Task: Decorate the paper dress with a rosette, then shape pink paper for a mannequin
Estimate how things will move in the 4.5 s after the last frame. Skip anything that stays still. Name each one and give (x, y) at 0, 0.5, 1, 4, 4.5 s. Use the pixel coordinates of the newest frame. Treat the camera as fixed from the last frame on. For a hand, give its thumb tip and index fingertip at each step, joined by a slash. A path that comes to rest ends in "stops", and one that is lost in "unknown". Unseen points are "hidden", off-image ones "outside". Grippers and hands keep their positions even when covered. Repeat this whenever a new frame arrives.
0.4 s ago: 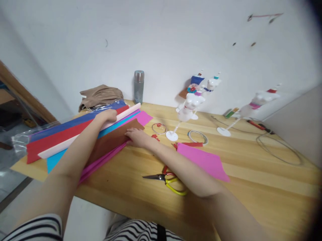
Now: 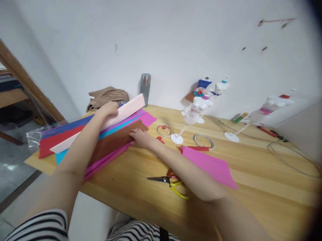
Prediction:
turquoise paper strip: (108, 133) (108, 133) (108, 133) (123, 123) (137, 119)
pale pink paper strip: (103, 123) (113, 132) (92, 128) stops
wide red paper strip: (68, 136) (68, 136) (74, 151) hidden (99, 135)
long magenta paper strip: (107, 159) (107, 159) (107, 159) hidden (95, 164)
left hand: (115, 114)/(117, 113) (123, 123)/(122, 118) (132, 117)/(132, 116) unknown
right hand: (130, 144)/(129, 137) (132, 140)/(130, 133) (128, 140)/(128, 133) (129, 119)/(128, 119) (150, 117)/(142, 117)

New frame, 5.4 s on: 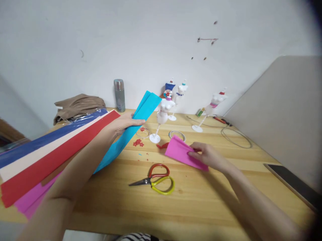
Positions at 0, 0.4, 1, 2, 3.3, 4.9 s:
small pink paper sheet: (184, 153) (187, 114) (174, 118) (184, 165) (184, 165) (187, 162)
turquoise paper strip: (127, 135) (134, 136) (137, 137) (120, 112) (143, 171) (144, 180)
left hand: (147, 122)/(145, 119) (157, 119)/(151, 116) (157, 122)/(151, 120) (122, 98)/(123, 97) (168, 165)/(165, 158) (161, 172)/(157, 168)
right hand: (187, 152)/(188, 156) (181, 116)/(182, 116) (171, 122)/(172, 120) (167, 145)/(165, 143) (184, 158)/(180, 157) (183, 155)/(183, 153)

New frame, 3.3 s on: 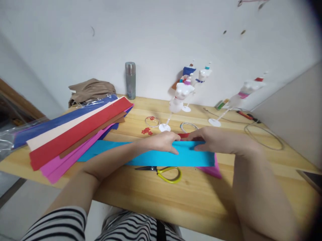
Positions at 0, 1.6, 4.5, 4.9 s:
small pink paper sheet: (213, 170) (198, 155) (170, 115) (173, 120)
turquoise paper strip: (151, 157) (153, 166) (78, 147) (78, 147)
left hand: (177, 155)/(175, 148) (169, 161)/(165, 157) unknown
right hand: (197, 150)/(191, 149) (194, 147)/(195, 146) (178, 121)/(182, 121) (183, 118)/(192, 123)

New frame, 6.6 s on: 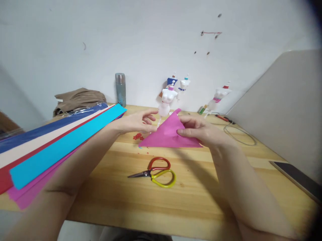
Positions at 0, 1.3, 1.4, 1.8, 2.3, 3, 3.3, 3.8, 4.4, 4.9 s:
small pink paper sheet: (170, 133) (156, 114) (157, 114) (158, 115) (155, 112) (146, 105) (139, 109) (177, 109) (171, 121) (165, 119)
left hand: (157, 130)/(158, 112) (139, 103)/(139, 100) (140, 104)/(138, 102) (140, 104)/(138, 102) (138, 101)/(136, 100) (129, 92)/(128, 85) (123, 92)/(123, 75) (137, 105)/(137, 115) (152, 107)/(151, 105) (144, 96)/(141, 98)
right hand: (175, 133)/(173, 133) (181, 111)/(185, 110) (182, 110)/(187, 110) (182, 107)/(190, 108) (180, 109)/(181, 100) (171, 117)/(172, 100) (182, 122)/(180, 110) (202, 102)/(206, 107) (199, 101)/(205, 104) (195, 100)/(198, 103)

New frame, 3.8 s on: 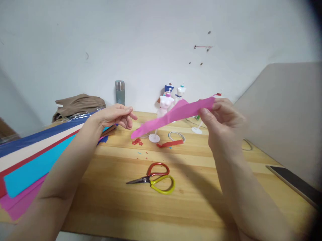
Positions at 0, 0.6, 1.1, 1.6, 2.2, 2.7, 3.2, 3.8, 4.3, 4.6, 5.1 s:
small pink paper sheet: (174, 114) (168, 126) (163, 124) (164, 124) (165, 122) (168, 133) (168, 134) (157, 135) (156, 128) (157, 127) (149, 116)
left hand: (136, 111)/(136, 120) (151, 113)/(149, 111) (143, 103)/(140, 104) (143, 105)/(139, 106) (142, 110)/(142, 103) (146, 117)/(147, 113) (163, 129)/(161, 128) (155, 120)/(147, 122) (147, 110)/(143, 111) (146, 109)/(142, 112) (134, 100)/(134, 101)
right hand: (197, 108)/(200, 113) (194, 107)/(199, 111) (190, 107)/(193, 109) (188, 107)/(190, 111) (188, 109)/(191, 109) (185, 110)/(189, 115) (175, 121)/(177, 119) (172, 128)/(178, 128) (178, 116)/(181, 118) (180, 115)/(180, 117) (170, 129)/(172, 99)

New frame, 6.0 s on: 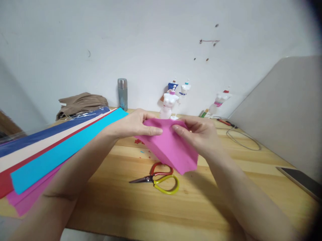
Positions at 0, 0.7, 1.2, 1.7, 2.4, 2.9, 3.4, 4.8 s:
small pink paper sheet: (170, 143) (162, 126) (163, 125) (162, 133) (158, 124) (158, 123) (154, 125) (154, 122)
left hand: (164, 135)/(163, 133) (145, 114)/(141, 110) (139, 104)/(136, 97) (133, 95)/(135, 108) (141, 105)/(136, 106) (140, 103)/(134, 105) (137, 101)/(134, 102) (142, 98)/(133, 103)
right hand: (169, 126)/(174, 133) (186, 111)/(189, 109) (191, 112)/(193, 109) (197, 101)/(191, 116) (185, 110)/(189, 114) (186, 110)/(189, 112) (181, 111)/(186, 116) (184, 108)/(187, 115)

